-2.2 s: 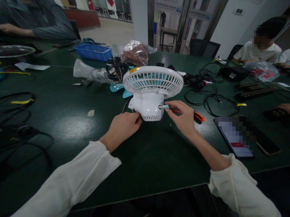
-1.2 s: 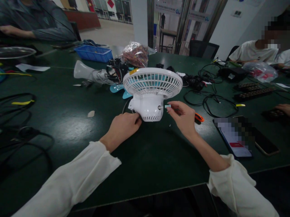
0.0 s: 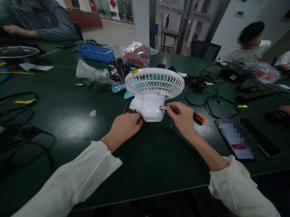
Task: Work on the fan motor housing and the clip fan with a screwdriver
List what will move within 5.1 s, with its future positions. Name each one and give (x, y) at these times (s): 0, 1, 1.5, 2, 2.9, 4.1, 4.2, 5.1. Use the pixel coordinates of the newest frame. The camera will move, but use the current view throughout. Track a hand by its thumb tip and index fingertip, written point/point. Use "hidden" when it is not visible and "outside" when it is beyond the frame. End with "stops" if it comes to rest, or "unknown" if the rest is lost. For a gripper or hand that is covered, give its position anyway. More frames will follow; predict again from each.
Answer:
right hand: (167, 108)/(166, 107) (168, 111)/(164, 106) (168, 111)/(164, 106) (171, 110)/(167, 105) (170, 110)/(166, 106) (175, 108)/(171, 103) (172, 110)/(168, 105) (169, 110)/(165, 106)

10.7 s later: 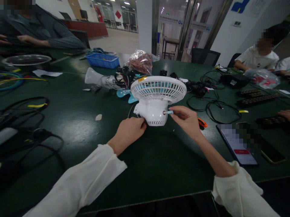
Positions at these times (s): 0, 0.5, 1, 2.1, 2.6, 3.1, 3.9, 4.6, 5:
right hand: (173, 116)/(169, 110) (173, 115)/(169, 112) (172, 116)/(169, 111) (171, 112)/(170, 111) (170, 108)/(170, 113) (170, 108)/(169, 109) (171, 115)/(168, 111) stops

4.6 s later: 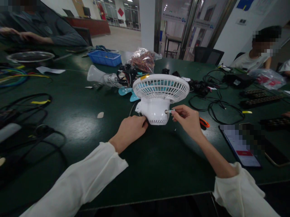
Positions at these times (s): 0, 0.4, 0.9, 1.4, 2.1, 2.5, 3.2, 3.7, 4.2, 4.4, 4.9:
white clip fan head with grille: (160, 99) (160, 100) (160, 100) (160, 99) (160, 99) (158, 98) (159, 99) (158, 101) (156, 102) (155, 100) (153, 97)
left hand: (146, 123)/(143, 126) (146, 123)/(143, 126) (146, 123)/(143, 126) (146, 123)/(143, 126) (146, 123)/(142, 126) (146, 123)/(142, 126) (146, 123)/(143, 125) (146, 123)/(143, 126) (144, 122)/(142, 125) (142, 119)/(141, 122) (171, 118)/(175, 117)
right hand: (172, 113)/(172, 111) (174, 114)/(173, 108) (173, 114)/(171, 109) (172, 111)/(173, 112) (171, 107)/(174, 115) (171, 110)/(172, 111) (168, 113)/(167, 111) (181, 113)/(177, 113) (174, 134)/(172, 132) (174, 130)/(170, 131) (173, 131)/(171, 131)

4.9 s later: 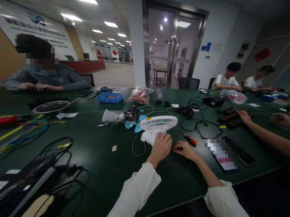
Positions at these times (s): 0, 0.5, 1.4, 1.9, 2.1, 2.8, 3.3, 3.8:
left hand: (171, 143)/(174, 141) (168, 142)/(171, 134) (170, 140)/(170, 134) (171, 140)/(170, 134) stops
right hand: (175, 152)/(173, 152) (175, 151)/(173, 152) (173, 138)/(172, 136) stops

